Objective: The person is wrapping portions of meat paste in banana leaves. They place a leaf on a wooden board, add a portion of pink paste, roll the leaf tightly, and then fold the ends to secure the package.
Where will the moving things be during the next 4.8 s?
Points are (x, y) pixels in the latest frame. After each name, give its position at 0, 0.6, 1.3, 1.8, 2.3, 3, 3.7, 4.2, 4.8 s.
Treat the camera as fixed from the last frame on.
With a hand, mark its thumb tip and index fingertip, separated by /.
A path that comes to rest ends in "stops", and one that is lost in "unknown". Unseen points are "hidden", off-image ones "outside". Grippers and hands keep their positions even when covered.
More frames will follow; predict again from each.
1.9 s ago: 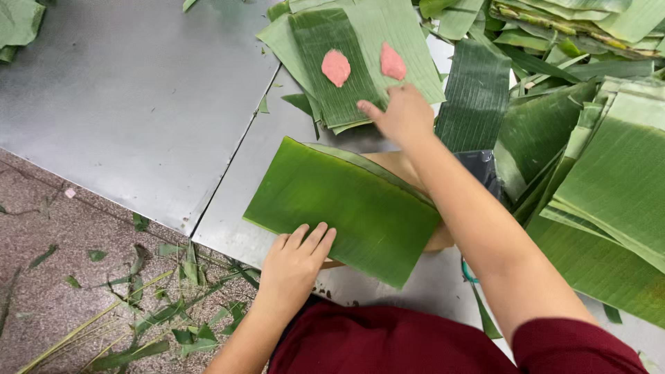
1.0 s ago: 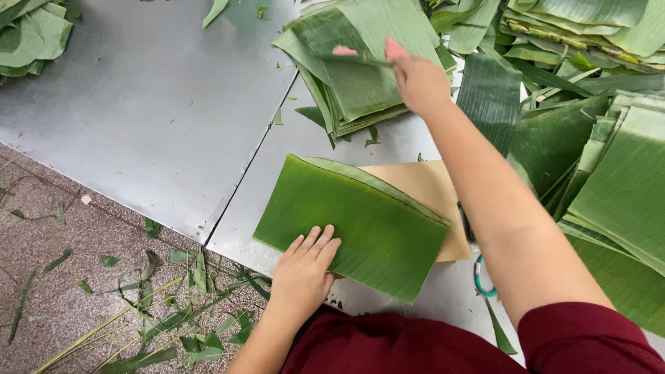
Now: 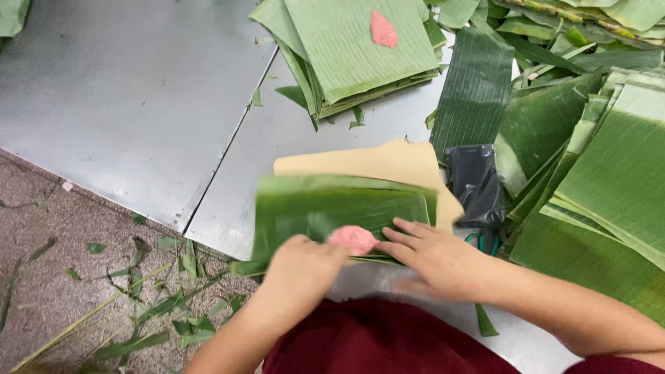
dark green banana leaf strip: (332, 220) (350, 209) hidden hidden hidden hidden hidden hidden hidden
brown paper wrapper: (400, 166) (383, 174) (356, 211) (349, 184) (362, 195) (358, 185) (424, 203) (454, 207) (485, 215)
left hand: (342, 257)/(340, 253) (342, 255)/(349, 238) (320, 216)/(316, 210) (315, 191)/(309, 184) (316, 222)/(316, 203) (306, 191)/(307, 179) (331, 185)/(339, 185) (391, 217)/(373, 173) (423, 236)/(438, 201)
right hand: (397, 288)/(385, 238) (382, 251)/(373, 230) (391, 220)/(389, 186) (373, 185)/(372, 161) (383, 202)/(381, 168) (389, 191)/(383, 161) (437, 184)/(440, 151) (469, 188)/(469, 154) (470, 192)/(458, 179)

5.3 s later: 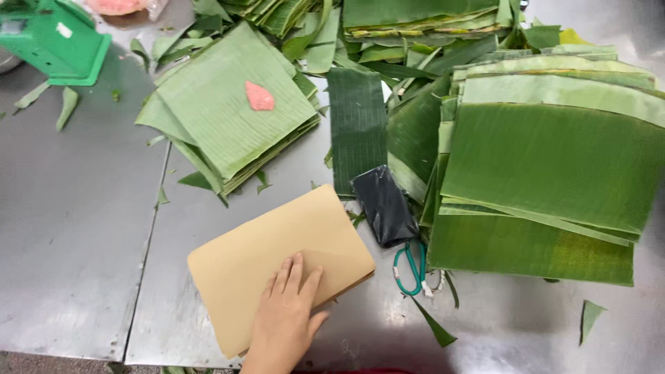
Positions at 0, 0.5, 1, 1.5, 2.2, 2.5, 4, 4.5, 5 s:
green banana leaf sheet: (551, 164) (551, 164) (549, 155) (563, 149) (269, 271) (264, 278) (286, 257) (252, 272) (257, 271)
pale green banana leaf sheet: (237, 99) (237, 99) (237, 99) (237, 99) (237, 99) (226, 100) (221, 325) (188, 326) (189, 328)
brown paper wrapper: (281, 262) (281, 262) (273, 269) (254, 273) (277, 233) (239, 234) (263, 250) (249, 298) (245, 296)
left hand: (323, 312)/(318, 264) (310, 307)/(305, 272) (277, 322)/(279, 305) (258, 326)/(267, 306) (273, 325)/(278, 297) (277, 327)/(271, 295) (276, 321)/(271, 305) (238, 320)/(235, 307) (253, 323)/(250, 298)
right hand: (607, 213)/(614, 190) (595, 232)/(606, 201) (564, 213)/(570, 180) (582, 204)/(584, 189) (305, 296)/(302, 284) (251, 143)/(268, 113) (304, 305)/(292, 289) (305, 271)/(293, 261) (303, 278)/(291, 250)

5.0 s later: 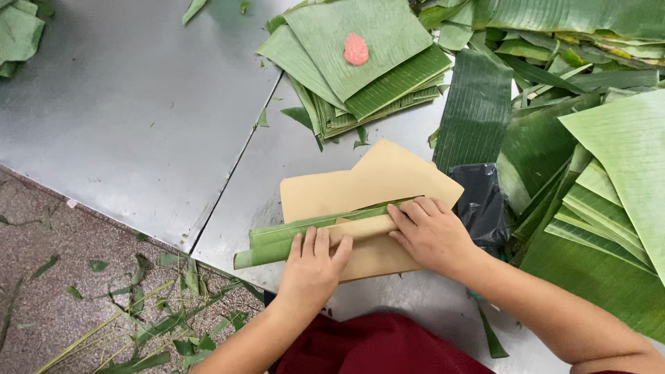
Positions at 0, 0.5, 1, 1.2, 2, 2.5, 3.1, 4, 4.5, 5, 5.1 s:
brown paper wrapper: (364, 226) (353, 210) (354, 211) (349, 222) (367, 208) (409, 226) (441, 258) hidden hidden hidden hidden
banana leaf sheet with pale underside: (627, 156) (627, 156) (627, 156) (627, 156) (627, 156) (627, 156) (627, 156) (627, 156) outside (322, 221) (313, 226)
brown paper wrapper: hidden hidden hidden hidden (338, 210) (338, 210) (338, 210) (355, 212) (360, 214) (420, 232) (417, 224)
left hand: (334, 260)/(342, 236) (317, 225)/(316, 213) (315, 237)/(308, 231) (314, 245)/(303, 239) (309, 203)/(308, 202) (374, 225)/(366, 204) (420, 281)/(434, 246) (347, 278)/(339, 254) (331, 270)/(340, 255) (328, 265)/(344, 241) (328, 267)/(336, 239)
right hand: (393, 236)/(391, 207) (387, 212)/(391, 194) (376, 214)/(383, 178) (379, 219)/(380, 190) (429, 197)/(425, 163) (454, 198)/(460, 158) (479, 247)/(458, 223) outside (657, 235)/(648, 217) (325, 175)/(324, 168) (332, 121)/(330, 109)

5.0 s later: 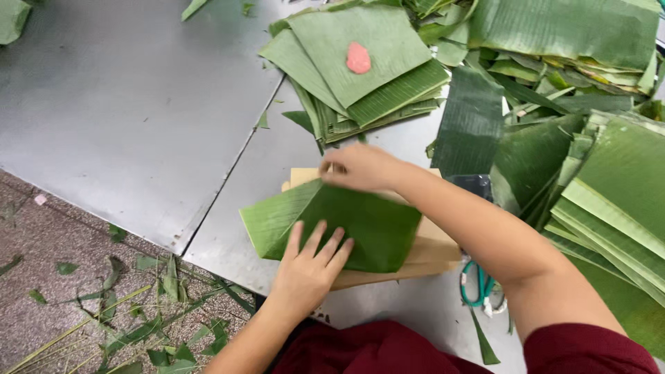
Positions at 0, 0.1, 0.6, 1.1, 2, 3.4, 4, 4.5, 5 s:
banana leaf sheet with pale underside: (338, 223) (334, 228) (329, 221) (325, 223) (271, 206) hidden hidden hidden hidden
pale green banana leaf sheet: (359, 52) (359, 58) (360, 48) (360, 94) (361, 220) (357, 201) (333, 230) (344, 191) (377, 223)
pink meat paste portion: (357, 58) (357, 58) (359, 56) (361, 109) (367, 240) hidden hidden hidden hidden
brown paper wrapper: (426, 239) (422, 231) (418, 221) (416, 222) (435, 207) (358, 223) (358, 216) (360, 199) (395, 235)
left hand: (334, 269)/(351, 245) (333, 271)/(342, 243) (334, 272)/(337, 244) (325, 270)/(327, 239) (323, 260)/(331, 249) (313, 245)/(310, 227) (310, 241)/(305, 234) (312, 206)/(311, 198) (342, 216)/(348, 212)
right hand: (332, 179)/(330, 173) (339, 127)/(337, 115) (360, 72)/(364, 72) unknown

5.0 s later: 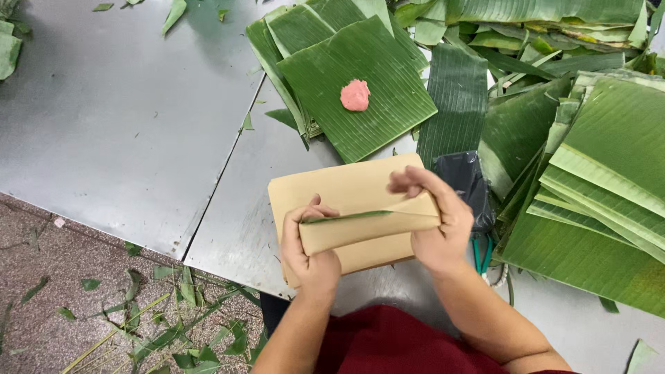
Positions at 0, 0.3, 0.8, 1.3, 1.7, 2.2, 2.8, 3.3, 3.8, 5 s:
pale green banana leaf sheet: (348, 216) (349, 235) (420, 221) (428, 250) (490, 275) (544, 296) hidden hidden hidden hidden
brown paper wrapper: (369, 225) (361, 241) (415, 222) (440, 246) (505, 264) (554, 291) hidden hidden hidden hidden
green banana leaf sheet: (618, 135) (618, 135) (618, 135) (618, 135) (618, 135) (618, 135) (618, 135) outside (533, 127) (253, 201)
dark green banana leaf square: (356, 88) (356, 88) (356, 88) (356, 88) (356, 88) (356, 88) (356, 88) (356, 88) (356, 88) (327, 232)
pink meat paste portion: (355, 96) (355, 96) (355, 96) (355, 96) (355, 96) (355, 96) (355, 96) (355, 96) (355, 96) (327, 240)
brown paper wrapper: (338, 187) (338, 187) (338, 187) (338, 187) (338, 187) (338, 187) (342, 207) (357, 206) (353, 214) (407, 191)
left hand: (315, 212)/(320, 208) (328, 236)/(316, 230) (410, 238)/(349, 187) (413, 265)/(424, 235) (483, 305)/(492, 239) (509, 299)/(508, 237) (322, 278)/(333, 241) (334, 266)/(333, 254) (336, 273)/(343, 259) (288, 271)/(299, 249)
right hand: (413, 198)/(412, 171) (400, 227)/(397, 168) (475, 174)/(462, 176) (482, 247)/(451, 194) (552, 264)/(516, 251) (621, 301)/(609, 275) outside outside (499, 195)/(480, 172) (401, 288)/(385, 266)

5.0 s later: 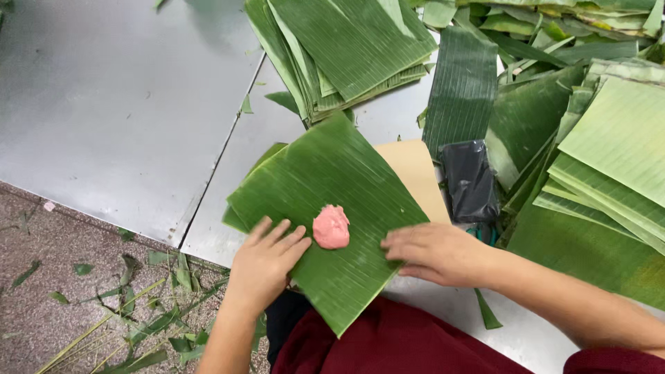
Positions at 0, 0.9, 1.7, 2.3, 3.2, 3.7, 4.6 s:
green banana leaf sheet: (255, 187) (306, 212) (307, 202) (305, 204) hidden hidden hidden
dark green banana leaf square: (330, 218) (361, 217) (352, 198) hidden hidden hidden hidden
brown paper wrapper: (414, 177) (358, 255) (344, 219) (341, 204) (385, 198) (431, 206) outside
left hand: (291, 258)/(303, 236) (315, 272)/(323, 254) (294, 248)/(295, 235) (295, 230)/(289, 221) (317, 205)/(317, 187) (397, 222)/(389, 197) (376, 273)/(383, 223)
right hand: (406, 276)/(391, 253) (394, 254)/(385, 238) (389, 212)/(382, 194) (369, 205)/(362, 177) (418, 184)/(422, 149) (462, 191)/(458, 157) outside

